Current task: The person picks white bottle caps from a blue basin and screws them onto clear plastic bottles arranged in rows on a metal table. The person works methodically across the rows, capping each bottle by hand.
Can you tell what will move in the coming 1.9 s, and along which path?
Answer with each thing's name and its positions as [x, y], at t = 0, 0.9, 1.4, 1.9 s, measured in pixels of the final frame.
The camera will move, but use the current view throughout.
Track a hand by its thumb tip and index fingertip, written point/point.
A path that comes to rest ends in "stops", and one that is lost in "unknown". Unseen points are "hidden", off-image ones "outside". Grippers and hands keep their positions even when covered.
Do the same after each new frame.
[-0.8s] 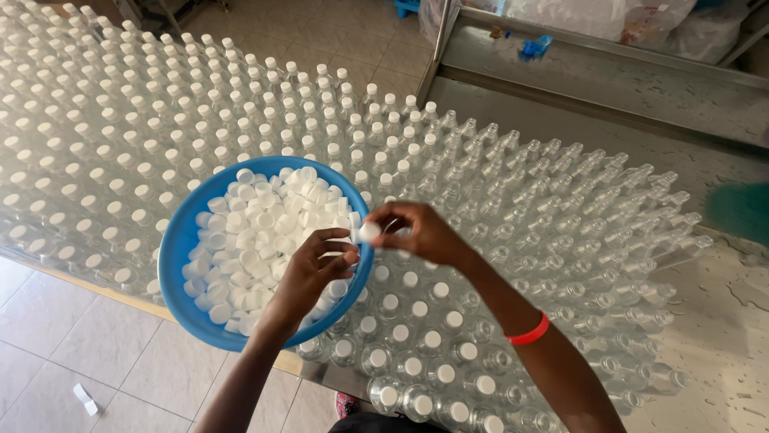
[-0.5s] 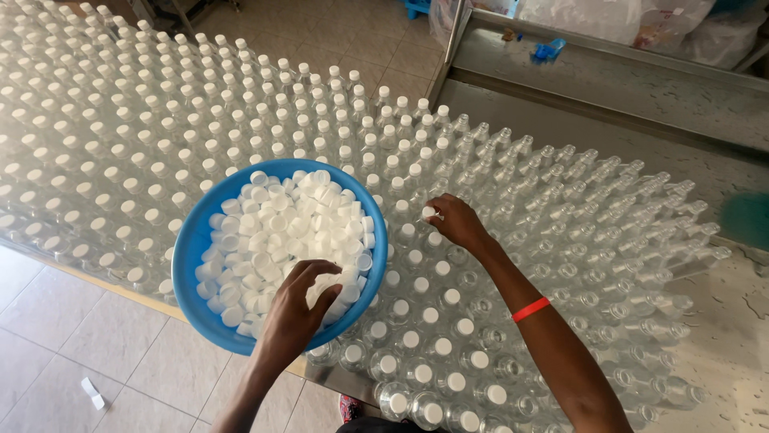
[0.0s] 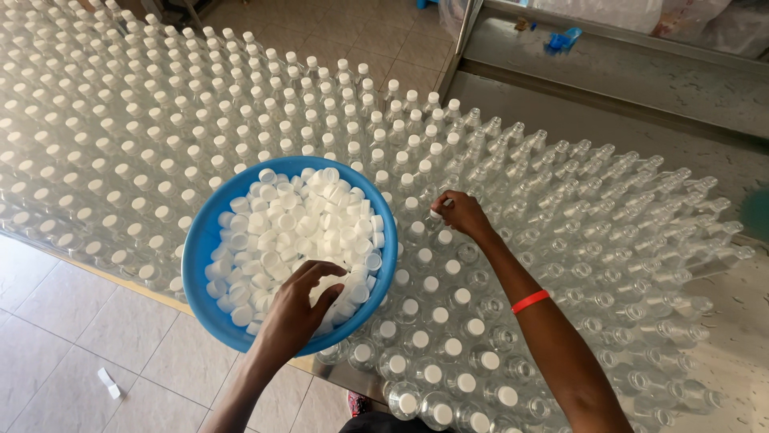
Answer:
white bottle cap: hidden hidden [380, 222] [439, 185]
left hand: [342, 287]/[346, 274] [353, 286]/[362, 271] [365, 220]/[390, 235] [323, 289]/[330, 278]
right hand: [431, 205]/[436, 209] [434, 209]/[431, 208] [376, 238]/[374, 207] [433, 192]/[437, 182]

